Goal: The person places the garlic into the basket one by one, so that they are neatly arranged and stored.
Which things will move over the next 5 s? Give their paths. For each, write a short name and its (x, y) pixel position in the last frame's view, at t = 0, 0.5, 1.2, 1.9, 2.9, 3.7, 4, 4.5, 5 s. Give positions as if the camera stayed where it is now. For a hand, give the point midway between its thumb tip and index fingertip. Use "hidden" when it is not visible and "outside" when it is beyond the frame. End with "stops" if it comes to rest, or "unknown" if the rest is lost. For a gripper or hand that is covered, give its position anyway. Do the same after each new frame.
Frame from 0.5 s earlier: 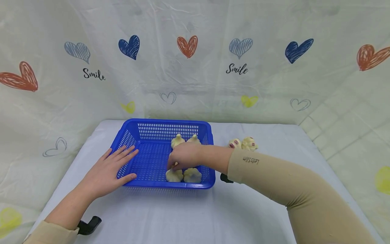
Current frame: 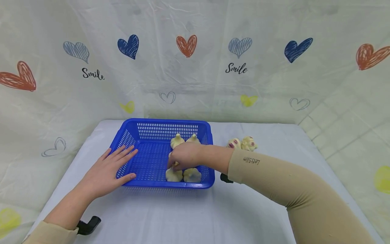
right hand: (175, 172) (177, 172) (176, 173) (182, 158) (240, 145) (254, 143) (252, 143) (252, 144) (255, 147)

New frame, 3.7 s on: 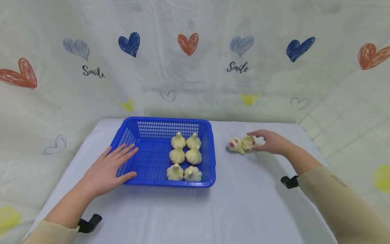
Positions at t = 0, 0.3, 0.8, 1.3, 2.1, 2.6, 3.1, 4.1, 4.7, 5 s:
white garlic bulb with purple marks: (248, 143) (248, 143) (249, 143) (253, 147) (254, 165) (244, 168) (240, 168) (237, 167) stops
right hand: (255, 142) (252, 143) (253, 144) (256, 147) (255, 168) (247, 170) (244, 172) (244, 158) (244, 159) (243, 162)

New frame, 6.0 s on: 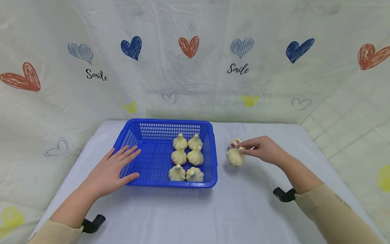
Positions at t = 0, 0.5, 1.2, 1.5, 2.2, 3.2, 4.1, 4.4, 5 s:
white garlic bulb with purple marks: (235, 157) (225, 144) (193, 130) (178, 130) (163, 138) (164, 143) stops
right hand: (245, 151) (234, 137) (200, 123) (182, 123) (166, 130) (168, 137) (168, 126) (173, 118) (201, 120)

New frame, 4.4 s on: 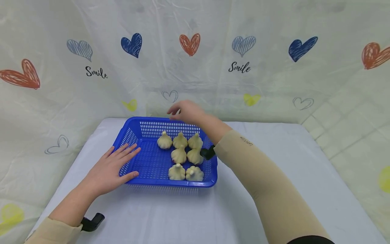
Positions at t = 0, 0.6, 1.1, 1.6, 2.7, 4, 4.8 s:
white garlic bulb with purple marks: (238, 144) (238, 144) (238, 144) (238, 144) (236, 144) (243, 163) (237, 166)
right hand: (174, 117) (202, 119) (230, 134) (242, 142) (241, 144) (245, 164) (240, 166)

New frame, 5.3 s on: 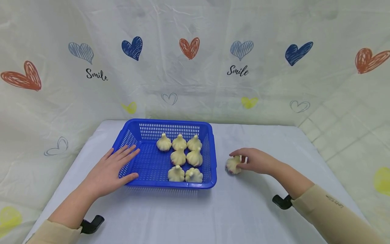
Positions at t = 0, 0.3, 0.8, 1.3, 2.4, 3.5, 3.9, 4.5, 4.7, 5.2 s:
white garlic bulb with purple marks: (233, 165) (231, 166) (230, 165) (230, 165) (233, 158) (202, 136) (185, 133) (164, 142) (162, 145) (161, 155)
right hand: (239, 163) (239, 162) (237, 160) (234, 158) (238, 151) (210, 128) (191, 126) (168, 134) (165, 139) (163, 150)

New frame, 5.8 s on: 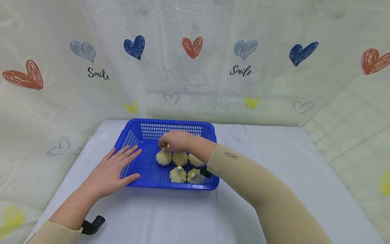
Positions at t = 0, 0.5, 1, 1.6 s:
right hand: (168, 151) (167, 147) (173, 140) (204, 137)

